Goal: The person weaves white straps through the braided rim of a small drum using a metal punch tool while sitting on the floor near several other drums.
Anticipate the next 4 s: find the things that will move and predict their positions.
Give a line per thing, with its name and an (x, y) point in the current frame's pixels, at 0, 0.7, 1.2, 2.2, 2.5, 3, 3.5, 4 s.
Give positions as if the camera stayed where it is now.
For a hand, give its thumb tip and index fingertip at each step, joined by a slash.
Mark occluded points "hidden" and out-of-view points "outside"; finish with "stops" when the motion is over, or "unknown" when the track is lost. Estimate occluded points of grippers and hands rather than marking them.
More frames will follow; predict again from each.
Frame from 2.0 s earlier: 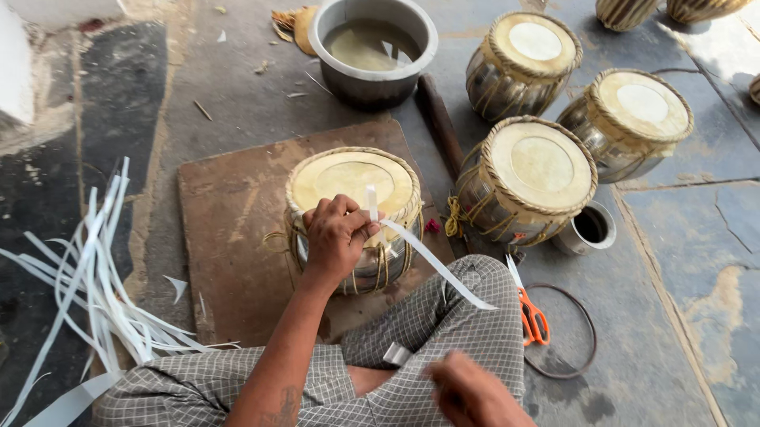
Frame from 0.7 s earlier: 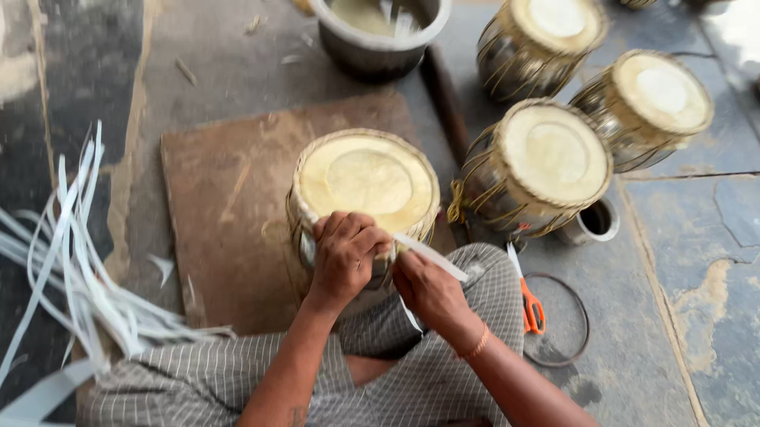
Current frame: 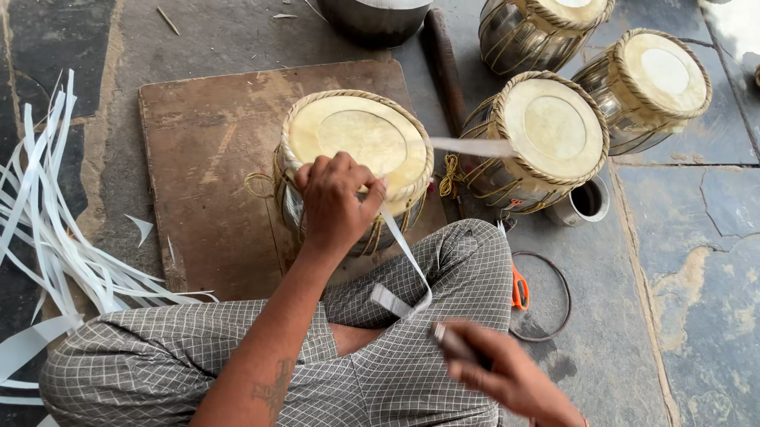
small drum with cream head and braided rim: (355, 166) (349, 161) (347, 159) (337, 155) (341, 156) (358, 198) (348, 196) (349, 199)
white plastic strap: (399, 237) (381, 203) (382, 202) (384, 193) (413, 160) (444, 289) (400, 270) (352, 245)
metal punch tool with wooden handle: (454, 343) (435, 243) (437, 233) (421, 228) (398, 236) (381, 296) stops
left hand: (384, 181)/(370, 186) (379, 169)/(362, 179) (389, 180)/(367, 177) (380, 196)/(343, 174) (389, 186)/(360, 172) (383, 254)/(378, 252) (366, 240)/(359, 238) (386, 267)/(371, 242)
right hand: (452, 370)/(442, 330) (440, 267)/(444, 227) (444, 254)/(444, 219) (428, 231)/(412, 211) (389, 257)/(381, 225) (432, 244)/(402, 267) (438, 313)/(426, 307) (385, 251)/(382, 236)

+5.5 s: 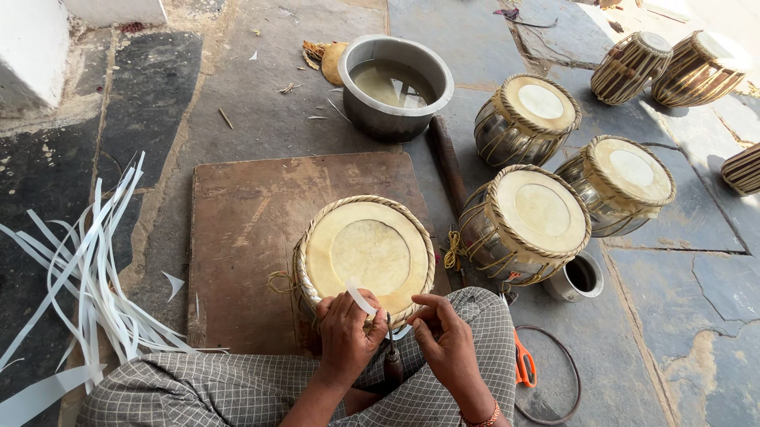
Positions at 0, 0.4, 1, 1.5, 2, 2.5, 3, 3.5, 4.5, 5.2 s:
small drum with cream head and braided rim: (366, 266) (364, 264) (365, 265) (365, 264) (365, 265) (365, 257) (366, 233) (373, 254) (367, 262) (369, 262)
white plastic strap: (366, 305) (367, 308) (367, 314) (376, 309) (383, 322) (397, 319) (385, 264) (401, 333) (403, 354) (398, 355)
metal punch tool with wooden handle: (392, 353) (392, 353) (392, 353) (392, 353) (392, 353) (388, 342) (395, 288) hidden hidden hidden
left hand: (384, 311)/(376, 307) (382, 312)/(374, 307) (385, 318)/(377, 315) (393, 317)/(384, 314) (390, 320)/(383, 317) (390, 294)/(379, 295) (385, 238)/(378, 225) (401, 308)/(397, 307) (396, 323)/(393, 319) (385, 326)/(385, 323)
right hand: (417, 321)/(416, 301) (417, 323)/(417, 303) (410, 324)/(408, 304) (393, 321)/(396, 294) (479, 199)/(482, 106) (374, 376)/(384, 341) (389, 318)/(390, 296) outside/(407, 418) (405, 350)/(415, 348) (395, 343)/(404, 340)

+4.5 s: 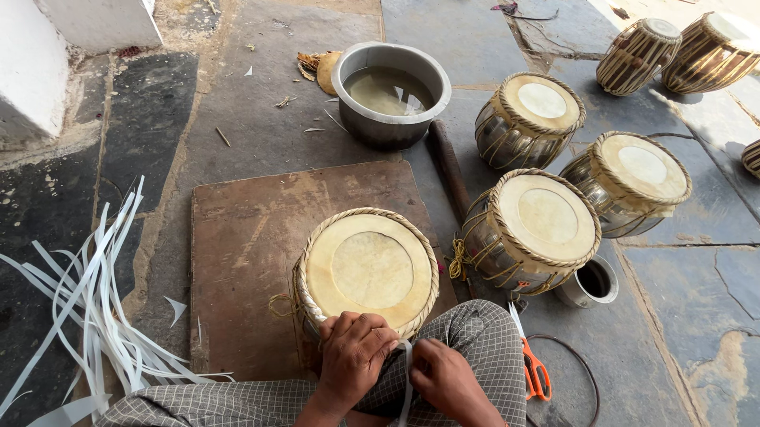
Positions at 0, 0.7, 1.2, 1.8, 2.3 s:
white plastic strap: (407, 374) (403, 374) (400, 353) (390, 355) (398, 342)
left hand: (398, 343)/(394, 339) (387, 345)/(387, 342) (384, 349)/(380, 333) (392, 352)/(384, 337) (391, 345)/(381, 331)
right hand: (410, 367)/(420, 365) (400, 361)/(409, 357) (391, 358)/(406, 348) (384, 366)/(391, 368) (404, 350)/(418, 356)

